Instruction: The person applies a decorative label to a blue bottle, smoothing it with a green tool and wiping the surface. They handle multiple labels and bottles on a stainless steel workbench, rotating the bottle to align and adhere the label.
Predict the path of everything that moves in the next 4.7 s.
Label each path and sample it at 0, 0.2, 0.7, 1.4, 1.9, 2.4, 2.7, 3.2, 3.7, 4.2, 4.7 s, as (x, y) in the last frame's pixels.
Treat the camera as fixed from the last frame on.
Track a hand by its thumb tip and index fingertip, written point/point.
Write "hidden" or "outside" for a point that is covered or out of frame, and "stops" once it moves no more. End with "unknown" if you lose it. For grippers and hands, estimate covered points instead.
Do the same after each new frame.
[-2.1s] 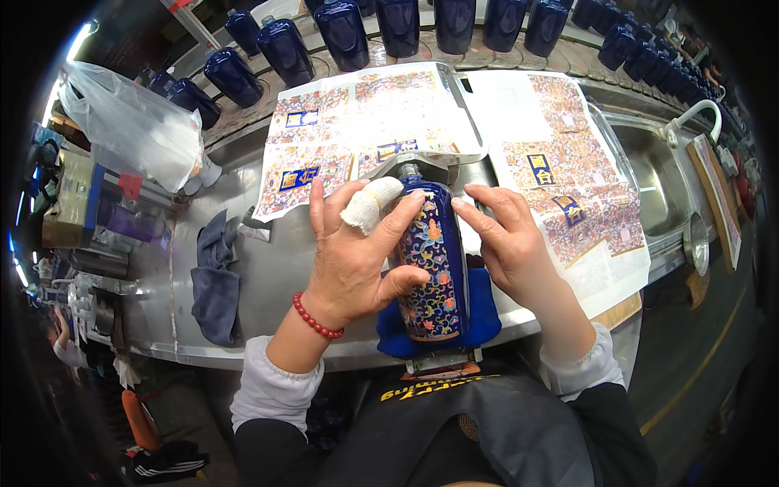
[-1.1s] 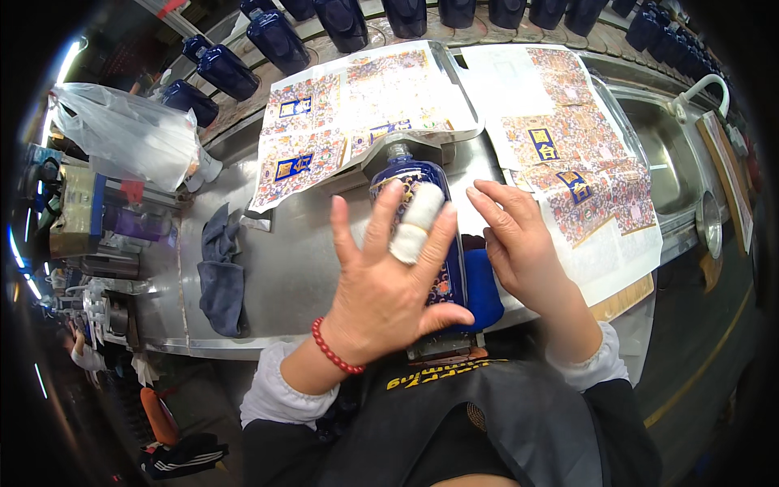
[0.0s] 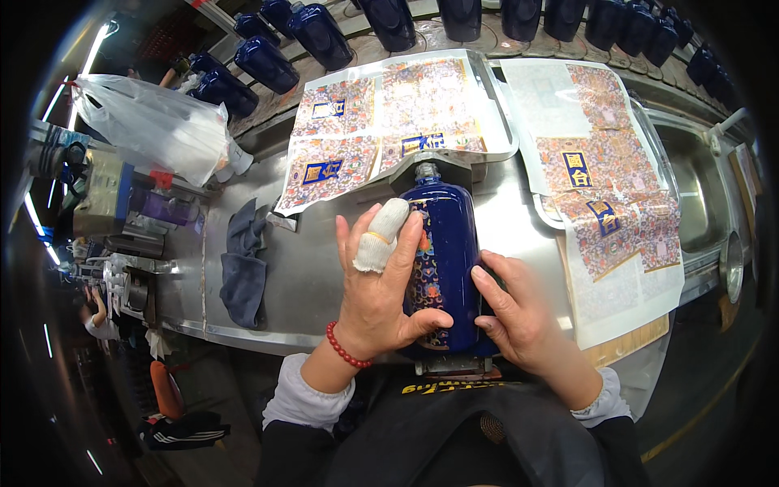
left hand: (456, 325)/(414, 218) (458, 319)/(418, 213) (461, 322)/(413, 208) (468, 310)/(417, 203) (470, 305)/(414, 197) (462, 342)/(407, 223) (466, 379)/(427, 268) (474, 370)/(459, 307) (448, 333)/(420, 274) (452, 361)/(404, 295) (401, 320)/(397, 279)
right hand: (478, 322)/(473, 273) (477, 323)/(473, 273) (478, 321)/(474, 273) (479, 319)/(474, 271) (481, 314)/(477, 267) (478, 309)/(478, 261) (479, 303)/(478, 261) (490, 304)/(483, 267) (640, 146)/(626, 130) (599, 78)/(582, 61) (588, 74)/(591, 64)

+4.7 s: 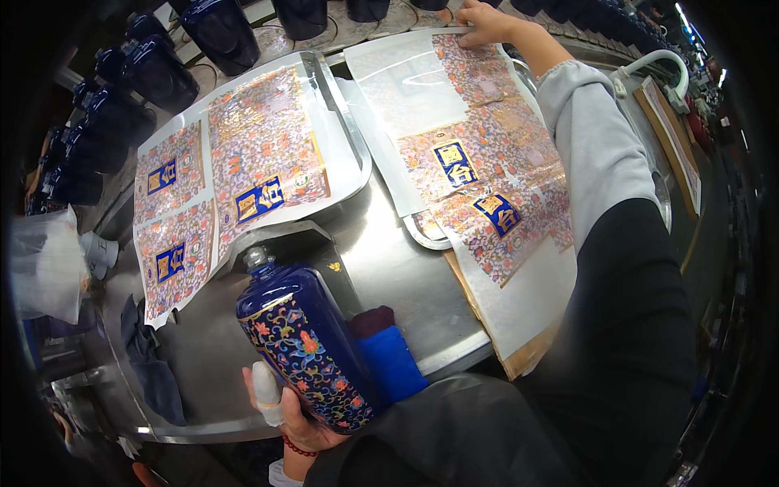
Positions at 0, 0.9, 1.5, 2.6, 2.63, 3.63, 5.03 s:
floral decal label: (476, 69) (575, 69) (591, 149) outside outside (305, 377) (320, 353)
small green smoothing tool: hidden hidden hidden (389, 427) (389, 422) hidden (394, 245)
left hand: (305, 398)/(283, 357) (341, 414)/(269, 379) (392, 390)/(383, 353) (347, 464)/(306, 395) (338, 447)/(312, 394) (270, 312)/(276, 315) (364, 389)/(296, 372)
right hand: (459, 40)/(462, 29) (587, 86)/(591, 94) (596, 128)/(601, 126) (422, 437)/(447, 445) (401, 428)/(419, 431) (335, 288)/(362, 267) (364, 244)/(332, 204)

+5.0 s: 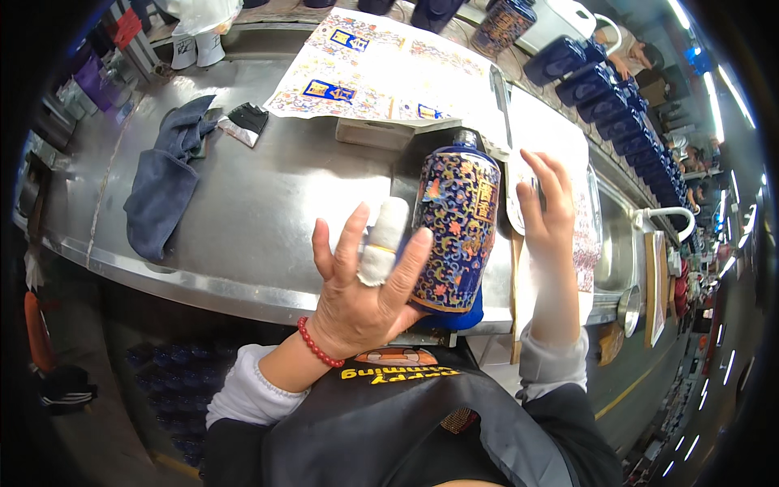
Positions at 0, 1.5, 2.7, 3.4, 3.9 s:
left hand: (428, 303)/(423, 237) (472, 282)/(450, 194) (444, 304)/(414, 209) stops
right hand: (517, 186)/(522, 151) (471, 244)/(477, 178) (467, 264)/(477, 190) (465, 271)/(474, 192) (464, 269)/(474, 191)

